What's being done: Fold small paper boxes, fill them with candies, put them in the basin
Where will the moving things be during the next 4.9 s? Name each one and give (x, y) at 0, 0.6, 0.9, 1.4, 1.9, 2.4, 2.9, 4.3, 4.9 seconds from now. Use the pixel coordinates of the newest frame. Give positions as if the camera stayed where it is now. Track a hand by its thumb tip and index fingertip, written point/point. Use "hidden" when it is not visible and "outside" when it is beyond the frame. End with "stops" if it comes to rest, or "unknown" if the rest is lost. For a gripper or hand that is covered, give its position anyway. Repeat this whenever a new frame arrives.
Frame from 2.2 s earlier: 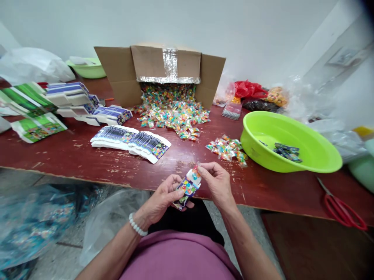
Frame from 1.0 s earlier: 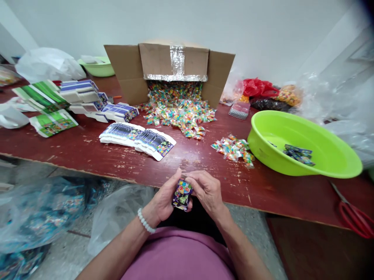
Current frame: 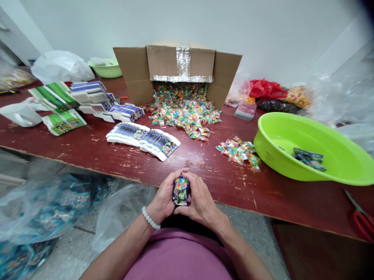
small printed paper box: hidden (167, 147) (179, 155) (181, 188) (181, 184) (182, 185) (183, 183) (189, 177) (188, 189)
left hand: (183, 172)/(190, 170) (162, 155)/(153, 148) (170, 166)/(165, 161) (182, 198)/(195, 191) (190, 202)/(192, 193) (192, 199)/(190, 195) (182, 175)/(192, 188) (194, 182)/(190, 172) (189, 179)/(187, 171)
right hand: (177, 207)/(181, 176) (253, 145)/(296, 128) (193, 161)/(200, 152) (184, 175)/(185, 161) (188, 177)/(194, 160) (191, 186)/(193, 185) (193, 180)/(196, 174) (196, 170)/(196, 175) (194, 172)/(192, 174)

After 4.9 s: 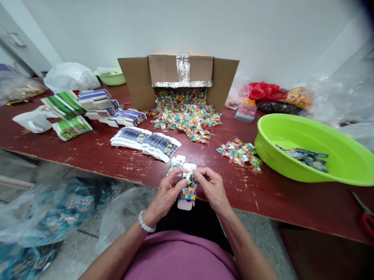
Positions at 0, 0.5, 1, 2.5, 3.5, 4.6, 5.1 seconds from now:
small printed paper box: (188, 190) (185, 192) (185, 191) (161, 203) (183, 198) (182, 200) (209, 173)
left hand: (189, 180)/(188, 173) (184, 173)/(192, 182) (185, 172)/(193, 191) (167, 206)/(171, 200) (185, 176)/(195, 189) (182, 174)/(196, 177) (181, 173)/(178, 167)
right hand: (194, 173)/(192, 175) (192, 175)/(190, 176) (189, 175)/(190, 177) (239, 170)/(241, 170) (194, 184)/(192, 186) (187, 184)/(187, 188) (217, 171)/(218, 167)

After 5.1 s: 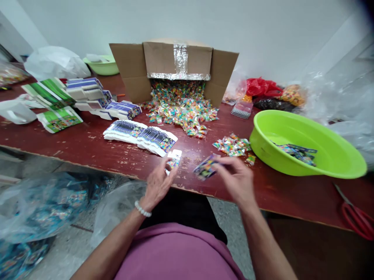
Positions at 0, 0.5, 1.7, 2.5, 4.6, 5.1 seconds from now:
small printed paper box: (174, 161) (174, 163) (181, 180) (169, 186) (168, 195) (167, 195)
left hand: (178, 167)/(174, 162) (171, 167)/(168, 166) (183, 188)/(184, 179) (181, 192)/(182, 192) (173, 177)/(176, 183) (170, 177)/(184, 181)
right hand: (215, 164)/(216, 161) (203, 162)/(207, 153) (187, 164)/(184, 162) (175, 181)/(172, 176) unknown

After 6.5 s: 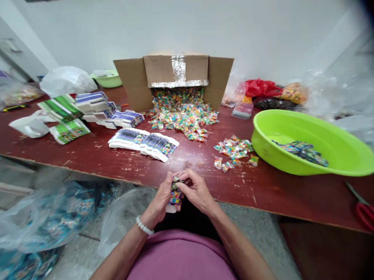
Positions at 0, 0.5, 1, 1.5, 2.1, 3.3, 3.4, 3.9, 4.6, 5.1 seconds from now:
small printed paper box: (175, 194) (173, 210) (174, 203) (174, 197) (172, 201) (171, 201) (180, 190) (298, 138) hidden hidden
small printed paper box: hidden hidden hidden hidden hidden hidden hidden (167, 148) (174, 165) (174, 173)
left hand: (173, 172)/(184, 176) (177, 211)/(179, 188) unknown
right hand: (176, 184)/(178, 183) (228, 166)/(230, 160) (226, 165)/(227, 167) (181, 184)/(179, 184) (178, 186)/(177, 183) (173, 199)/(173, 189) (187, 184)/(188, 180) (232, 149)/(233, 144) (187, 156)/(187, 153) (186, 159)/(186, 159)

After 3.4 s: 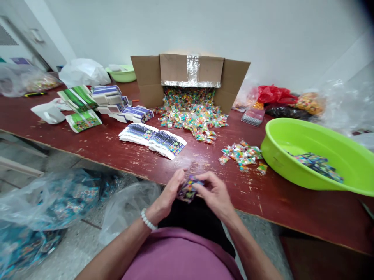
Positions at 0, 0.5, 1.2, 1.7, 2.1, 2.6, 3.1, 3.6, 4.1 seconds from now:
small printed paper box: (189, 189) (319, 150) hidden hidden hidden hidden hidden hidden hidden
small printed paper box: hidden (175, 147) (182, 163) (183, 172) (183, 178) (183, 175) (185, 185) (183, 189) (181, 189)
left hand: (184, 171)/(187, 167) (169, 154)/(165, 148) (179, 174)/(174, 169) (181, 175)/(183, 171) (190, 194)/(195, 191) (191, 182)/(189, 178) (185, 179)/(182, 167) (184, 176)/(180, 169) (179, 166)/(189, 186)
right hand: (196, 184)/(196, 180) (244, 155)/(245, 149) (196, 157)/(196, 153) (196, 159)/(196, 160) (194, 161)/(193, 159) (189, 170)/(190, 177) (191, 170)/(190, 169) (189, 172)/(189, 173) (185, 174)/(185, 175)

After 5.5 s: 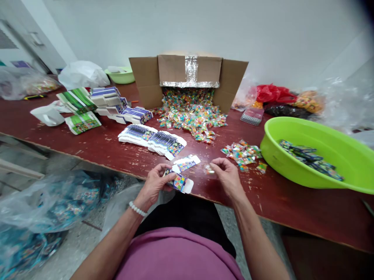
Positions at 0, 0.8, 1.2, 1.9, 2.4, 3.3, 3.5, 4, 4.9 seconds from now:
small printed paper box: (178, 182) (183, 191) (184, 187) (183, 195) (183, 194) (222, 167) (317, 143) hidden hidden
small printed paper box: (186, 163) (186, 163) (186, 163) (186, 163) (186, 163) (186, 163) (189, 160) (191, 175) (181, 201)
wrapped colorful candy: (209, 169) (189, 177) (191, 181) hidden hidden hidden hidden hidden hidden
left hand: (178, 174)/(172, 169) (190, 190)/(193, 179) (193, 194)/(193, 180) (187, 174)/(193, 180) (183, 170)/(194, 174) (190, 165)/(188, 158) (191, 167)/(185, 157) (195, 178)/(193, 176) (195, 207)/(192, 206)
right hand: (211, 163)/(212, 163) (196, 171)/(197, 161) (197, 176)/(194, 176) (188, 179)/(188, 180) (187, 179)/(187, 181) (218, 175)/(229, 153) (277, 147)/(321, 128) (196, 173)/(195, 168) (190, 189)/(190, 192)

